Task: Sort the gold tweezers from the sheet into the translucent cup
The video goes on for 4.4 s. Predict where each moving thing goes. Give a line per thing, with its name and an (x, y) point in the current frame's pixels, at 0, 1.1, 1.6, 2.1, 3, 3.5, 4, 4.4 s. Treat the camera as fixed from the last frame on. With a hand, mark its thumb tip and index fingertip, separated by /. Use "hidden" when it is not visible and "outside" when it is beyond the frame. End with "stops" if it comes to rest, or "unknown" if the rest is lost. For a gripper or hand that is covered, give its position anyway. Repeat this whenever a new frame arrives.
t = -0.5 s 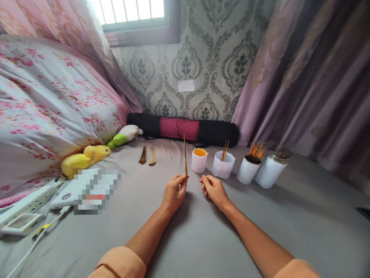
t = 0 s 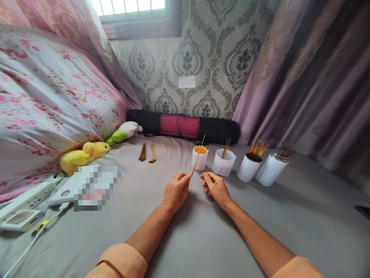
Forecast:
gold tweezers: (198, 158) (208, 171) (208, 172) (210, 172) (213, 171) (212, 171) stops
left hand: (189, 181)/(194, 178) (190, 186)/(196, 183) (190, 186)/(196, 185) (190, 185)/(195, 184) (197, 183)/(200, 185) (198, 189)/(201, 187) stops

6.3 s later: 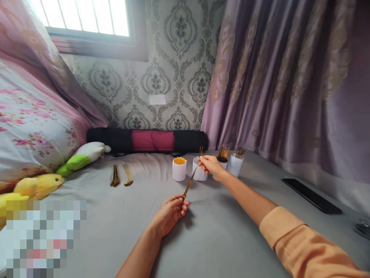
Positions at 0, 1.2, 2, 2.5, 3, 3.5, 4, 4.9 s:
gold tweezers: (191, 178) (208, 150) (208, 152) (205, 154) (203, 156) (204, 157) (205, 157) (200, 158)
left hand: (184, 200)/(184, 196) (179, 197)/(181, 193) stops
right hand: (199, 157)/(198, 161) (217, 133)/(215, 137) (212, 137)/(210, 139) (207, 142)/(205, 145) (204, 145)/(202, 148) (204, 146)/(203, 149) (205, 147)/(205, 152) (199, 149)/(199, 151)

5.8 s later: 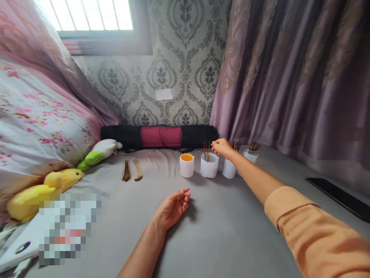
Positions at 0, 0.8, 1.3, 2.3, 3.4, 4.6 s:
left hand: (185, 193)/(187, 189) (185, 193)/(188, 190) (185, 193)/(187, 190) (185, 191)/(188, 190) (150, 179)/(149, 178) (140, 177)/(140, 176)
right hand: (211, 143)/(211, 147) (213, 150)/(211, 158) (202, 163)/(200, 171) (192, 178)/(191, 186) stops

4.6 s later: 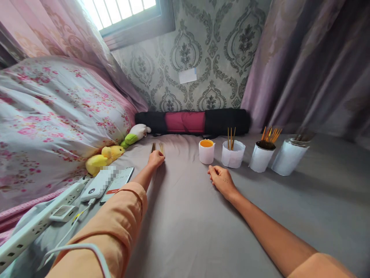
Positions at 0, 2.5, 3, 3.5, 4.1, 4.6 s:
gold tweezers: hidden hidden hidden (171, 156) (179, 161) (185, 165)

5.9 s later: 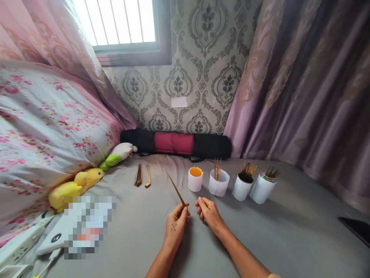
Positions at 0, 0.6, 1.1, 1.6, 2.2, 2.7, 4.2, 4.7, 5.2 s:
gold tweezers: (178, 192) (184, 190) (192, 193) (198, 199) (200, 201) (200, 204) (204, 203) (205, 203) (207, 201)
left hand: (188, 207)/(190, 205) (191, 215)/(194, 208) (192, 221)/(198, 213) (193, 225)/(199, 220) (193, 226)/(198, 220) (194, 224)/(198, 220) (197, 225)/(201, 221) stops
right hand: (199, 198)/(196, 208) (200, 200)/(195, 205) (201, 201)/(196, 205) (202, 202)/(196, 204) (203, 202)/(196, 204) (201, 200)/(197, 206) (203, 201)/(200, 206) (210, 190)/(205, 194) (216, 178)/(213, 182)

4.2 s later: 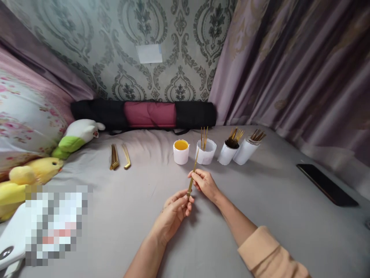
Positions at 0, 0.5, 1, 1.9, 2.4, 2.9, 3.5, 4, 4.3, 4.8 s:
gold tweezers: (193, 175) (195, 175) (197, 173) (223, 143) (222, 132) (216, 135) (212, 138) (209, 140) (208, 140) (205, 139)
left hand: (188, 196)/(191, 191) (189, 197)/(191, 192) (189, 197)/(192, 193) (181, 192)/(185, 187) stops
right hand: (193, 173)/(190, 178) (199, 161)/(194, 165) (205, 148)/(202, 153) (242, 117)/(237, 125) (238, 106)/(234, 114) (222, 115)/(219, 121) (213, 123)/(211, 128) (211, 127)/(208, 131) (209, 128)/(206, 130) (206, 128)/(203, 130)

